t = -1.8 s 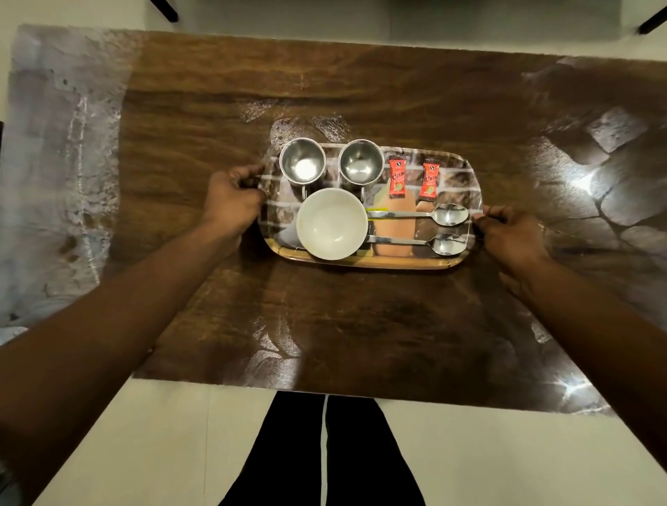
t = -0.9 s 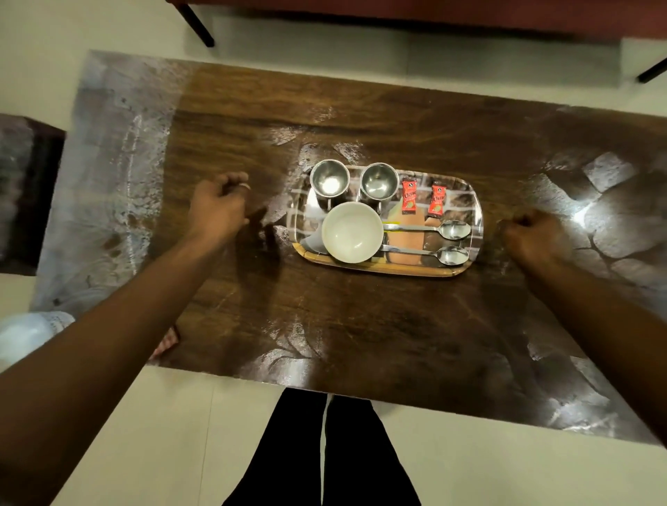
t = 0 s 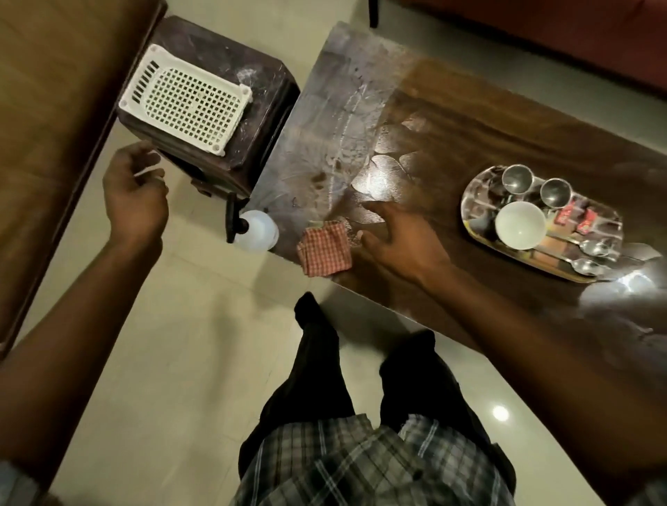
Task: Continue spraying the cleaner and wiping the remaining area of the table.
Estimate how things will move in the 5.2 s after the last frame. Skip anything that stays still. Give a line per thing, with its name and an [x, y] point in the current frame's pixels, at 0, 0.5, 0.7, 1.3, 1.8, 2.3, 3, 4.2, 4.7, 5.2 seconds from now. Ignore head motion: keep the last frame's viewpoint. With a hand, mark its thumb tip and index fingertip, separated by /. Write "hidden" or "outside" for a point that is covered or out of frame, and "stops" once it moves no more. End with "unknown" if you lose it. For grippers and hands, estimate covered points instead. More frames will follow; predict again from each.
white spray bottle with black nozzle: [251, 228] [259, 231] [262, 230] [290, 190] [332, 160] [324, 164] [306, 158] [291, 193] [280, 209] [270, 216]
red checkered cloth: [325, 248] [324, 251] [327, 255] [397, 146] [430, 120] [435, 73] [328, 79] [384, 112] [387, 113] [353, 79]
left hand: [157, 189]/[155, 153] [262, 241]/[251, 193] [259, 210]/[250, 180] [309, 120]/[309, 133] [354, 80]/[348, 101] [345, 83]/[337, 104] [314, 70]/[313, 89] [308, 120]/[301, 137] [296, 139]/[293, 155] [275, 142]/[271, 159]
right hand: [362, 236]/[364, 205] [328, 281]/[316, 237] [331, 281]/[320, 238] [397, 147]/[401, 127] [408, 125]/[428, 102] [398, 71]/[421, 51] [327, 92]/[314, 73] [359, 121]/[368, 95] [346, 129]/[357, 108] [329, 94]/[333, 67]

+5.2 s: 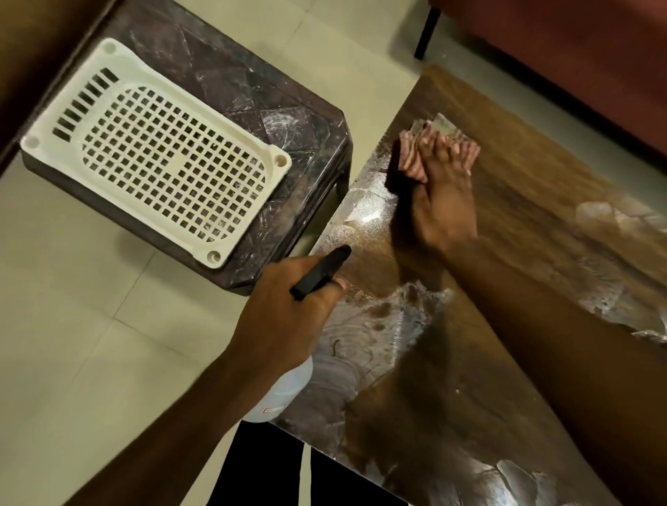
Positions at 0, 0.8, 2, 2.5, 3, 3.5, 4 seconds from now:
white spray bottle with black nozzle: [289, 363] [273, 407] outside outside outside outside outside
red checkered cloth: [438, 151] [342, 359] [368, 467] [294, 420] [254, 391] [288, 315] [291, 500]
left hand: [333, 278]/[317, 298] [330, 331]/[314, 346] [310, 497]/[299, 498] [257, 483]/[258, 471] [209, 459]/[211, 475] [208, 465]/[216, 456] outside
right hand: [415, 180]/[427, 138] [357, 394]/[327, 354] outside/[365, 463] [290, 458]/[280, 413] [269, 426]/[239, 390] [281, 361]/[270, 314] outside/[291, 468]

